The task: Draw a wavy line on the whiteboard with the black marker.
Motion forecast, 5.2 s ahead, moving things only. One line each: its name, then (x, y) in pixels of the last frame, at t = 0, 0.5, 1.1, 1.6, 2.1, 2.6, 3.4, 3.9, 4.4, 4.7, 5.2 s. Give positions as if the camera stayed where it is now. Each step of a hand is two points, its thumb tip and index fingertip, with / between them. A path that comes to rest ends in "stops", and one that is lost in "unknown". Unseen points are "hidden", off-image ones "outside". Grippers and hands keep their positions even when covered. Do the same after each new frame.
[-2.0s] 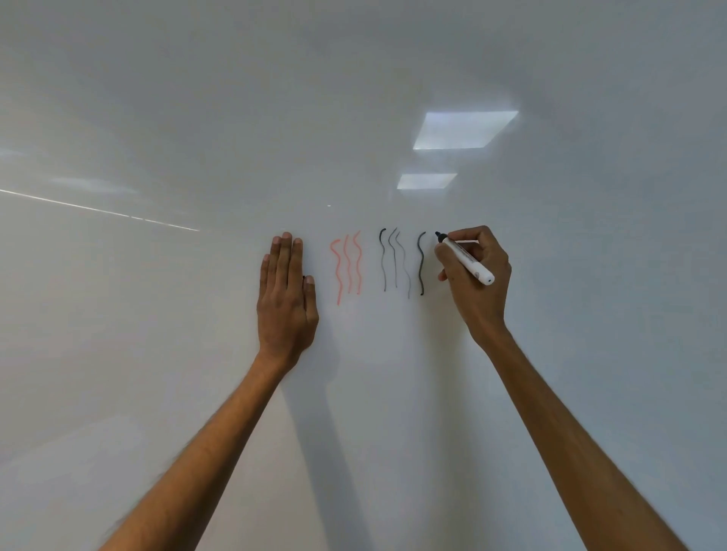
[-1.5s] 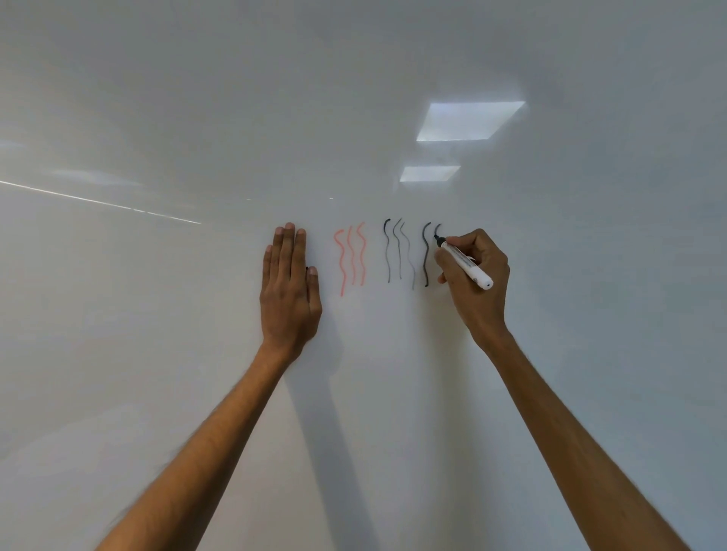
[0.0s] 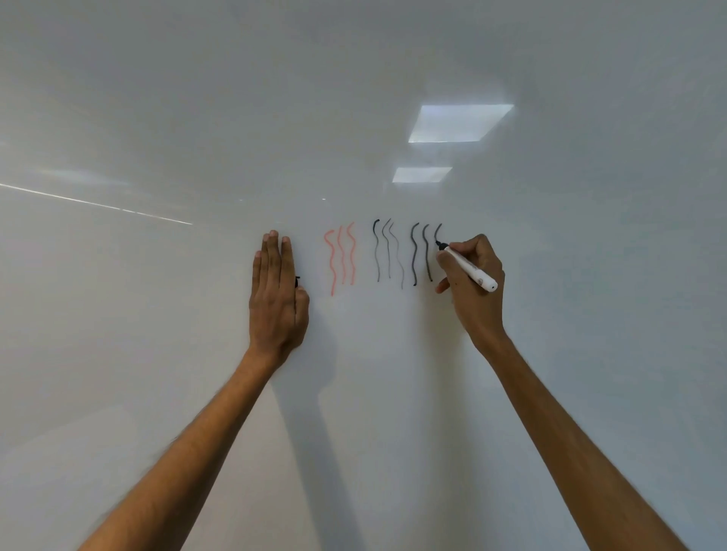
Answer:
black marker with white barrel: (468, 267) (477, 304) (458, 350) (399, 427) (370, 488) (360, 504) outside outside outside outside outside
black marker cap: (296, 281) (291, 278) (297, 311) (302, 439) (319, 497) (314, 512) outside outside outside outside outside
left hand: (293, 285)/(279, 240) (292, 281)/(286, 254) (293, 322)/(281, 285) (304, 451)/(309, 433) (322, 516)/(323, 488) (310, 522)/(321, 497) outside outside outside outside outside
right hand: (446, 252)/(453, 256) (452, 288)/(459, 293) (427, 343)/(429, 342) (370, 421)/(367, 420) (345, 488)/(343, 487) (329, 498)/(330, 509) outside outside outside outside outside

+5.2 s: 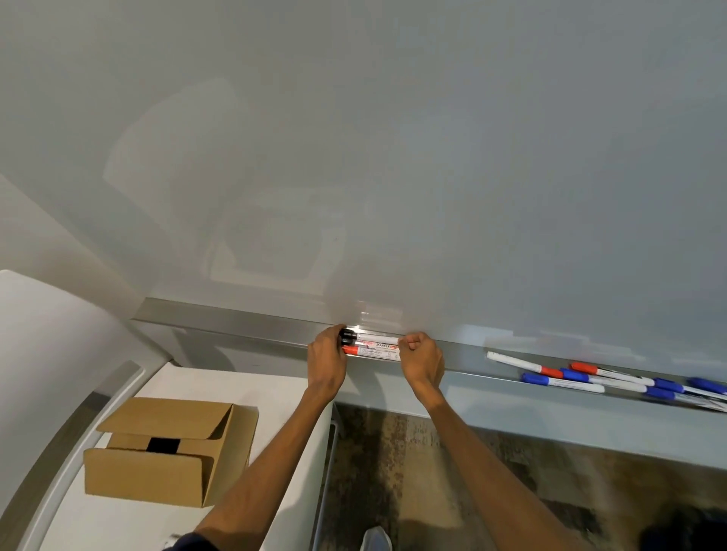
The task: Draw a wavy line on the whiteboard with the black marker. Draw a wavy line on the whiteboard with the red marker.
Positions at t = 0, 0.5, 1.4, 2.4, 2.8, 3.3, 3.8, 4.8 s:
red marker with white barrel: (524, 365) (524, 365) (544, 369) (596, 349) (614, 355) (629, 358) (676, 347) outside
red marker cap: (551, 373) (551, 373) hidden (606, 330) (598, 343) (622, 353) (660, 335) outside
left hand: (343, 341)/(346, 326) (343, 341)/(346, 329) (507, 365)/(519, 349) (605, 364)/(599, 353) (601, 347)/(608, 307) (618, 348)/(615, 350) (673, 334)/(655, 334) outside
right hand: (402, 340)/(403, 343) (419, 344)/(417, 346) (550, 369)/(544, 363) (599, 353)/(595, 348) (611, 358)/(599, 342) (633, 356)/(616, 349) (693, 344)/(657, 346) outside

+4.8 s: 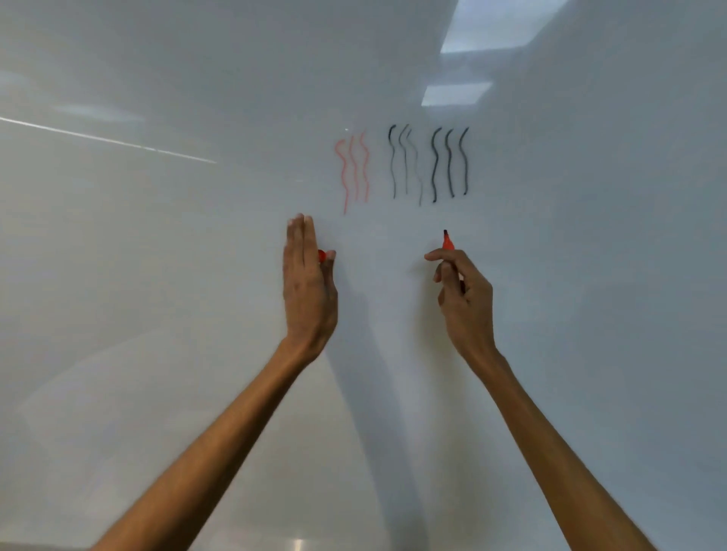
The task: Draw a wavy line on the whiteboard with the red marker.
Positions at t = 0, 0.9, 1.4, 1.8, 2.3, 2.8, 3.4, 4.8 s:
red marker with white barrel: (456, 265) (416, 255) (406, 284) (402, 284) (403, 266) (408, 305) (420, 256) (403, 369)
red marker cap: (321, 256) hidden hidden hidden (318, 243) (320, 253) (321, 258) (346, 376)
left hand: (327, 252)/(303, 223) (315, 199)/(294, 163) (314, 206)/(296, 170) (317, 236)/(299, 201) (318, 246)/(298, 206) (319, 251)/(297, 221) (325, 253)/(298, 225) (355, 387)/(355, 365)
right hand: (447, 266)/(427, 260) (397, 232)/(382, 241) (391, 260)/(376, 272) (385, 262)/(393, 253) (385, 247)/(400, 251) (389, 287)/(402, 291) (402, 237)/(415, 241) (388, 362)/(377, 364)

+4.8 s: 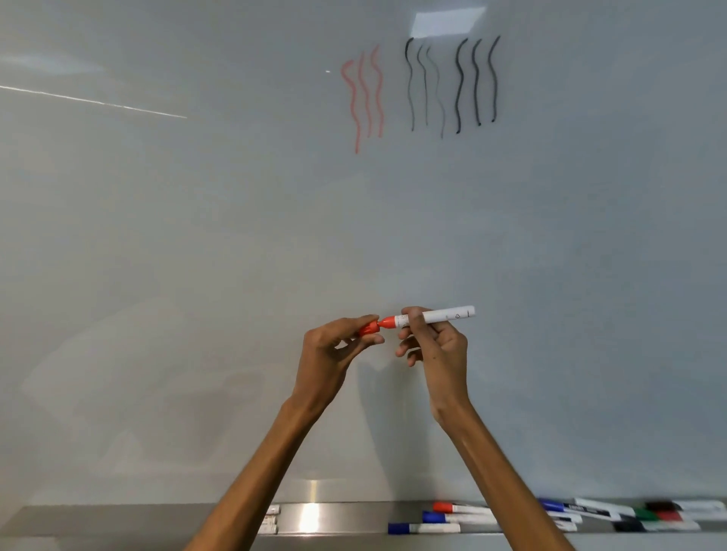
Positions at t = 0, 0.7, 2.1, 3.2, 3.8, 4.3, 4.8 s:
red marker with white barrel: (429, 317) (516, 418) outside outside hidden hidden hidden
red marker cap: (368, 328) (467, 414) outside outside hidden hidden hidden
left hand: (378, 339)/(377, 316) (467, 417)/(477, 409) outside outside outside outside outside
right hand: (413, 311)/(400, 314) (493, 406)/(481, 415) outside outside outside outside outside

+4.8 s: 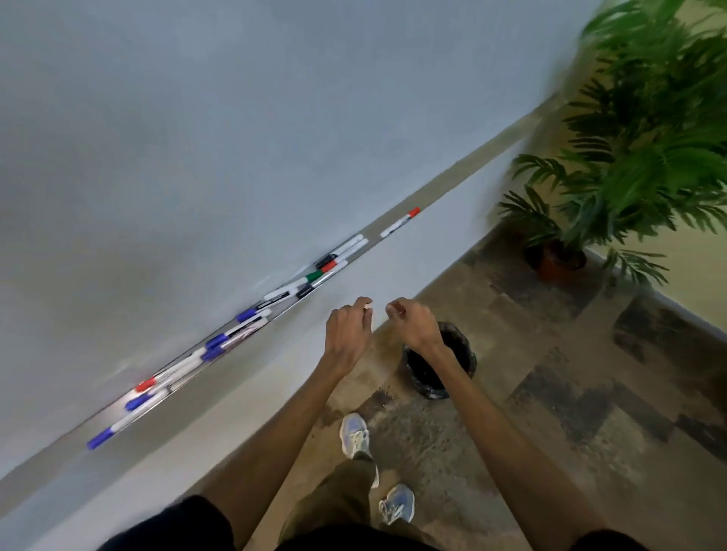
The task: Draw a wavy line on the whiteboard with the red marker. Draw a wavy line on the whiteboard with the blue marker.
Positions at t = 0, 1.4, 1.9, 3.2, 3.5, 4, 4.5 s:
blue marker with white barrel: (127, 419) outside outside outside hidden hidden hidden
blue marker cap: (100, 439) outside outside hidden hidden hidden hidden
left hand: (369, 309)/(368, 298) (93, 442)/(103, 428) (30, 458)/(40, 441) outside outside unknown
right hand: (390, 306)/(390, 309) (117, 426)/(115, 422) (40, 450)/(50, 435) outside outside unknown

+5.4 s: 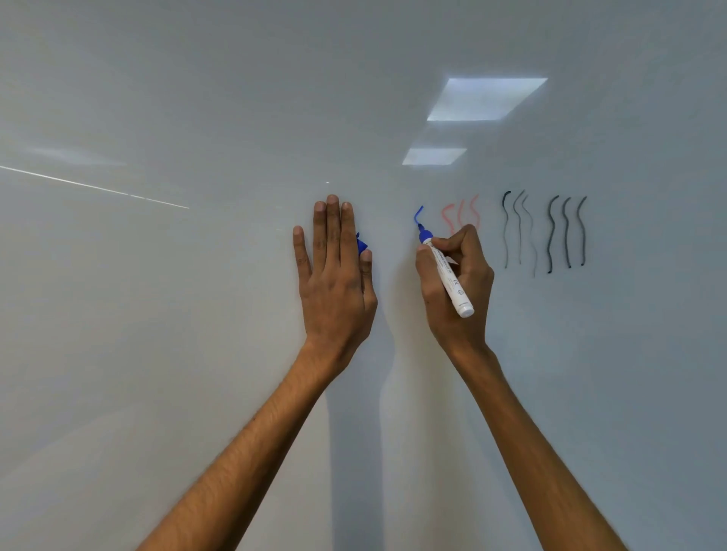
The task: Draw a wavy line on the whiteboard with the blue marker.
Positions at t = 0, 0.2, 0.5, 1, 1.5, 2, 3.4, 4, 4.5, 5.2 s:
blue marker with white barrel: (446, 273) (449, 295) (452, 327) (468, 264) (465, 269) (462, 320) (433, 320) (451, 344) (461, 398) (445, 472)
blue marker cap: (361, 244) (361, 247) (360, 251) (361, 260) (361, 262) (360, 264) (360, 274) (362, 320) (363, 403) (391, 484)
left hand: (360, 248)/(337, 207) (358, 250)/(337, 209) (358, 255)/(338, 214) (357, 264)/(338, 222) (358, 266)/(339, 223) (357, 268)/(340, 226) (360, 275)/(342, 236) (363, 327)/(350, 292) (366, 412)/(366, 390) (391, 487)/(394, 471)
right hand: (422, 244)/(436, 252) (424, 266)/(435, 274) (425, 298)/(437, 307) (445, 234)/(454, 244) (441, 242)/(453, 256) (438, 295)/(450, 307) (406, 296)/(420, 301) (418, 325)/(430, 318) (436, 388)/(426, 390) (418, 465)/(413, 472)

